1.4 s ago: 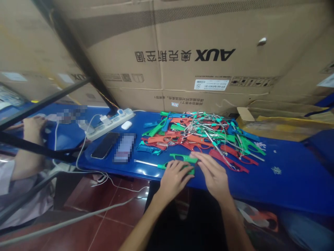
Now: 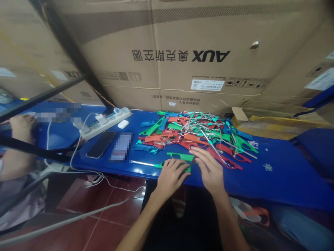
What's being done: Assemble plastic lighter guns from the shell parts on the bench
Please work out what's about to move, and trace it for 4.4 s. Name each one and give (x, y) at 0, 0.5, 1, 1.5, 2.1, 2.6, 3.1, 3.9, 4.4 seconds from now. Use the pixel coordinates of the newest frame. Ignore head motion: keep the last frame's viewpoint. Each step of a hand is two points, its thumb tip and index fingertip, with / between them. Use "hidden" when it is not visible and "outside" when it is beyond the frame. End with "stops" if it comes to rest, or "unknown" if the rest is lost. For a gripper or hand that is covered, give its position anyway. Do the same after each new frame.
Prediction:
right hand: (196, 159)/(190, 152) (198, 162)/(193, 149) (198, 163)/(194, 150) (196, 161)/(191, 153) (198, 158)/(196, 151) (199, 159)/(195, 153) (193, 159)/(193, 156) (193, 161)/(187, 153) (186, 160)/(185, 155)

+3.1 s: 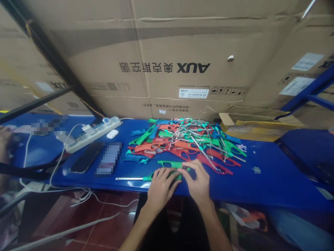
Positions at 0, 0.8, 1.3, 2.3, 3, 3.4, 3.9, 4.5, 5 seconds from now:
green lighter gun with metal nozzle: (159, 178) (159, 178) (159, 178) (159, 178) (159, 178) (159, 178) (159, 178) (161, 180) (177, 174)
thin rod with red end: hidden hidden hidden hidden hidden hidden (214, 169) (208, 173) hidden
left hand: (180, 179)/(180, 174) (179, 179)/(179, 173) (179, 178)/(178, 175) (178, 179)/(179, 174) (178, 179)/(179, 173) (178, 179)/(179, 173) (179, 179)/(180, 172) (163, 184)/(162, 173) (176, 181)/(181, 164)
right hand: (182, 168)/(182, 165) (182, 170)/(176, 163) (176, 170)/(174, 165) (179, 170)/(176, 166) (183, 172)/(174, 163) (184, 168)/(182, 166) (214, 169)/(216, 170) (215, 179)/(218, 179) (193, 188)/(195, 175)

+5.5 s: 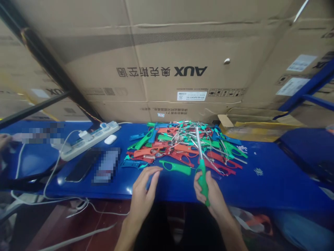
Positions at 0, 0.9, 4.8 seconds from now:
left hand: (159, 177)/(163, 174) (167, 174)/(170, 176) (155, 164)/(156, 156)

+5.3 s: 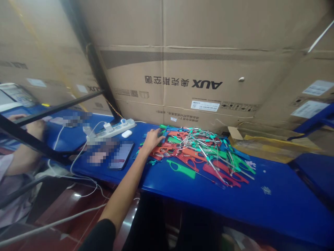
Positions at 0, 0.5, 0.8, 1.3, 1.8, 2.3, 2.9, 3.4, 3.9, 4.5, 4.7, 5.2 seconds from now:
green lighter shell half: (156, 138) (164, 152) (175, 186) (183, 180) (183, 180) (183, 180) (183, 180) (183, 180) (179, 179) stops
metal nozzle tube with wires: hidden hidden hidden (210, 157) (191, 168) (179, 175) (176, 176) (170, 174) (167, 173) stops
left hand: (165, 134)/(162, 129) (162, 156)/(157, 139) (170, 194)/(167, 179) (172, 184)/(174, 170) (201, 187)/(206, 168) (175, 181)/(183, 172) (174, 179)/(178, 173) (170, 176)/(174, 169) (168, 174)/(173, 172) (169, 177)/(172, 175) (169, 176)/(172, 174) (169, 176)/(170, 176)

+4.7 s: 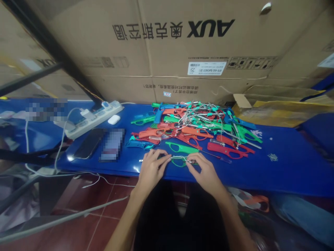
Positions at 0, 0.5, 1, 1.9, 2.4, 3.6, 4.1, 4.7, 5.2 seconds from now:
left hand: (169, 160)/(173, 157) (169, 159)/(170, 159) (168, 160)/(170, 160) (169, 159)/(169, 160) (169, 159)/(169, 160) (176, 161)/(176, 156) (173, 155)/(174, 158) (175, 154)/(176, 154) (174, 152)/(174, 155)

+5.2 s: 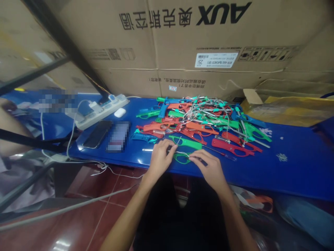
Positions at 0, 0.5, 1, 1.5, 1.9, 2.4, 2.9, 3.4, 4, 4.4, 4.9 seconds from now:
green lighter shell half: (184, 158) (183, 158) (182, 159) (183, 160) (183, 160) (185, 156) (185, 155) (185, 154) (187, 155) (191, 152) (189, 152)
left hand: (177, 146)/(178, 149) (170, 153)/(174, 150) (168, 153)/(172, 151) (168, 157)/(172, 154) (168, 159)/(172, 157) (170, 154)/(173, 152) (171, 154)/(174, 152) (170, 154)/(173, 151) (164, 135)/(166, 129) (199, 126)/(198, 122) (198, 116)/(198, 115)
right hand: (191, 157)/(189, 159) (191, 158)/(188, 161) (190, 159)/(188, 160) (189, 160)/(187, 162) (189, 160)/(187, 162) (191, 157)/(188, 160) (194, 163)/(188, 156) (195, 164)/(189, 157) (195, 162)/(190, 155) (196, 160)/(193, 151) (199, 158)/(197, 151)

